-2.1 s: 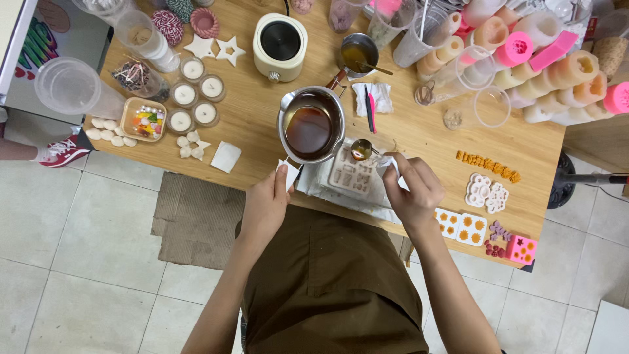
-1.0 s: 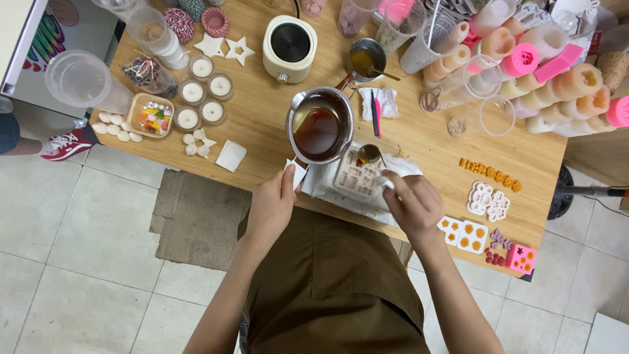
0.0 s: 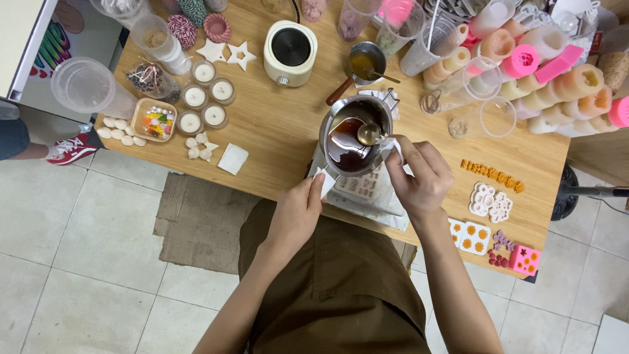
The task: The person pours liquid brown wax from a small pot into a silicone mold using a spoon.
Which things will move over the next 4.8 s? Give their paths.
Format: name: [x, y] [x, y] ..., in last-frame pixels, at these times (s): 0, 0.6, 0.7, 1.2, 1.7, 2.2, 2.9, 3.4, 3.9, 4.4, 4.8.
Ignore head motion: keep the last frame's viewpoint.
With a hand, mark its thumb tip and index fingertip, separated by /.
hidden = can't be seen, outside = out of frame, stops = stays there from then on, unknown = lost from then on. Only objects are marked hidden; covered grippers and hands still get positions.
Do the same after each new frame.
steel melting pot with tissue-wrapped handle: [355, 135] [357, 136] [353, 136] [322, 126] [318, 126] [318, 126] [324, 125] [357, 135] [360, 135] [353, 134] [332, 129]
small metal spoon with tissue-wrapped handle: [374, 136] [374, 140] [372, 144] [378, 156] [375, 157] [373, 158] [378, 144] [373, 134] [378, 137] [382, 141] [394, 157]
left hand: [322, 178]/[323, 200] [323, 178]/[324, 198] [320, 179]/[322, 196] [295, 167]/[299, 188] [292, 168]/[296, 193] [291, 167]/[297, 192] [297, 171]/[302, 196] [323, 177]/[323, 193] [325, 178]/[326, 198] [319, 175]/[319, 193] [302, 169]/[305, 192]
right hand: [398, 147]/[399, 134] [404, 148]/[407, 136] [411, 148]/[416, 136] [413, 165]/[417, 154] [395, 171]/[394, 162] [390, 180]/[386, 170] [429, 155]/[433, 142] [397, 147]/[400, 135] [409, 146]/[414, 134] [425, 150]/[431, 137] [428, 167]/[434, 156]

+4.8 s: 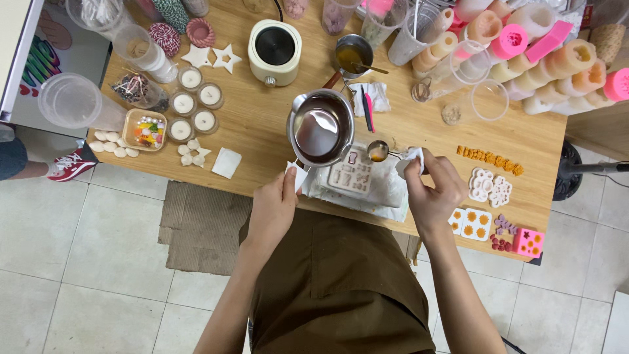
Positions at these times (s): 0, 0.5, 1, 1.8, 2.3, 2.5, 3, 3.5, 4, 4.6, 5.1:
steel melting pot with tissue-wrapped handle: [320, 128] [319, 128] [319, 129] [319, 128] [319, 128] [318, 128] [318, 129] [321, 128] [324, 130] [357, 138] [359, 139]
small metal spoon with tissue-wrapped handle: [383, 151] [381, 152] [381, 153] [379, 153] [377, 155] [377, 154] [375, 155] [373, 155] [381, 145] [367, 133] [373, 136]
left hand: [293, 169]/[297, 192] [292, 171]/[298, 195] [292, 171]/[298, 193] [293, 171]/[297, 187] [292, 172]/[296, 187] [293, 173]/[297, 188] [292, 172]/[298, 190] [294, 171]/[300, 187] [296, 171]/[301, 190] [323, 179]/[323, 196] [324, 180]/[324, 201]
right hand: [418, 159]/[423, 148] [410, 163]/[414, 154] [402, 168]/[401, 158] [399, 171]/[394, 162] [385, 183]/[383, 172] [381, 186]/[380, 175] [376, 189]/[371, 179] [378, 187]/[368, 179] [416, 168]/[417, 157] [399, 149]/[393, 135] [402, 146]/[399, 135]

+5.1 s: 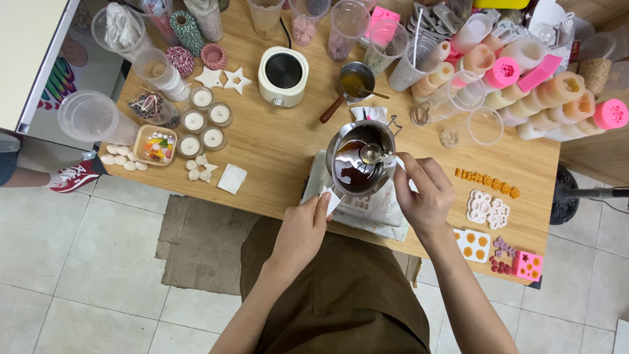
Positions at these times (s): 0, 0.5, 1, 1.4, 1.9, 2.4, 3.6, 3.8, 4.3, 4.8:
steel melting pot with tissue-wrapped handle: [361, 157] [359, 159] [353, 156] [325, 146] [319, 144] [320, 144] [319, 144] [314, 143] [306, 142] [304, 142]
small metal spoon with tissue-wrapped handle: [374, 154] [375, 157] [377, 158] [384, 167] [384, 169] [383, 170] [382, 162] [376, 159] [357, 165] [354, 167]
left hand: [328, 196]/[327, 216] [327, 196]/[326, 216] [320, 198]/[324, 217] [297, 185]/[302, 207] [292, 183]/[298, 206] [293, 184]/[300, 207] [293, 183]/[299, 208] [288, 183]/[295, 208] [281, 181]/[289, 206] [281, 183]/[289, 206]
right hand: [402, 165]/[400, 154] [405, 167]/[403, 155] [419, 163]/[422, 150] [418, 175]/[422, 165] [411, 183]/[408, 173] [408, 184]/[402, 174] [424, 168]/[427, 159] [420, 163]/[422, 154] [383, 178]/[381, 169] [367, 195]/[363, 185]

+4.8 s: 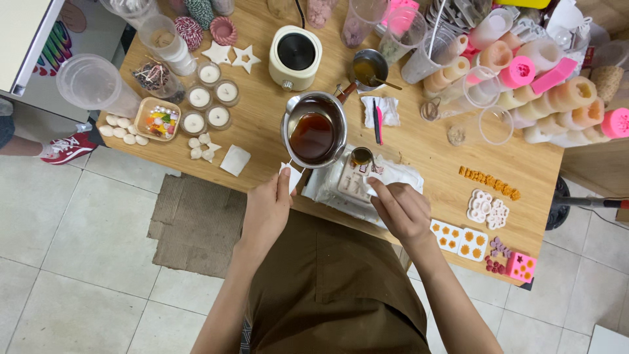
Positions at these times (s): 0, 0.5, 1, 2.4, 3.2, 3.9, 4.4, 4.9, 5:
steel melting pot with tissue-wrapped handle: [313, 130] [315, 130] [331, 138] [338, 143] [314, 132] stops
small metal spoon with tissue-wrapped handle: [365, 159] [366, 158] [349, 136] [361, 145] [365, 152] [367, 154] [367, 155] [369, 151] [372, 150]
left hand: [287, 170]/[293, 195] [289, 170]/[294, 197] [301, 176]/[301, 197] [305, 179]/[307, 203] [285, 170]/[289, 194] stops
right hand: [375, 189]/[374, 178] [381, 184]/[381, 174] [374, 150]/[374, 137] [393, 144]/[398, 133] [393, 159]/[396, 149] [391, 166]/[392, 156] [388, 168]/[388, 158] [406, 159]/[411, 150] [411, 156]/[414, 148]

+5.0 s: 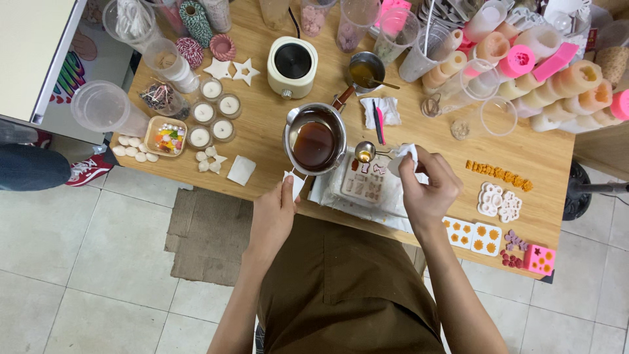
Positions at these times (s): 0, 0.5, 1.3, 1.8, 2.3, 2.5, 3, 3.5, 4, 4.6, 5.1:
steel melting pot with tissue-wrapped handle: [314, 139] [316, 139] [314, 139] [315, 140] [316, 139] [316, 140] [317, 140] [316, 140] [319, 143] [342, 150] [348, 152]
small metal spoon with tissue-wrapped handle: [371, 152] [371, 153] [365, 158] [369, 151] [370, 173] [368, 181] [368, 183] [367, 186] [370, 183] [363, 151] [363, 151]
left hand: [290, 177]/[297, 202] [290, 178]/[297, 201] [289, 178]/[297, 204] [290, 179]/[297, 202] [290, 178]/[296, 203] [290, 179]/[297, 204] [291, 180]/[298, 202] [291, 179]/[298, 205] [294, 181]/[300, 208] [308, 189]/[312, 212] [315, 192]/[316, 217]
right hand: [410, 155]/[412, 147] [405, 162]/[408, 153] [392, 170]/[390, 160] [413, 156]/[417, 150] [408, 181]/[412, 172] [401, 195]/[399, 184] [395, 208]/[388, 199] [384, 217]/[380, 207] [398, 206]/[396, 196] [399, 162]/[397, 149] [392, 158]/[391, 145]

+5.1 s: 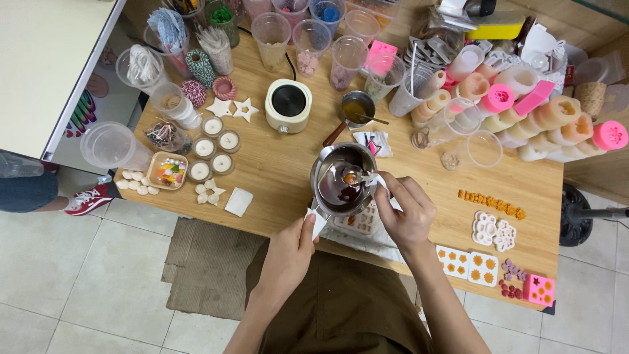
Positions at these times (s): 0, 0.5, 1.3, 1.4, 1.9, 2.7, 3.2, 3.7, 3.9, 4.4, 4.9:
steel melting pot with tissue-wrapped handle: [343, 178] [340, 179] [313, 168] stops
small metal spoon with tissue-wrapped handle: [356, 177] [357, 181] [360, 205] [361, 205] [361, 205] [363, 206] [365, 205] [373, 195] [370, 194] [365, 197] [364, 200]
left hand: [312, 216]/[315, 241] [310, 217]/[312, 243] [288, 206]/[295, 228] stops
right hand: [383, 183]/[381, 171] [390, 181]/[394, 170] [392, 213]/[392, 202] [394, 214]/[394, 203] [392, 216]/[389, 205] [389, 221]/[382, 211] [393, 218]/[389, 209] [410, 204]/[412, 197] [401, 208]/[399, 200] [390, 215]/[383, 206] [382, 225]/[379, 215]

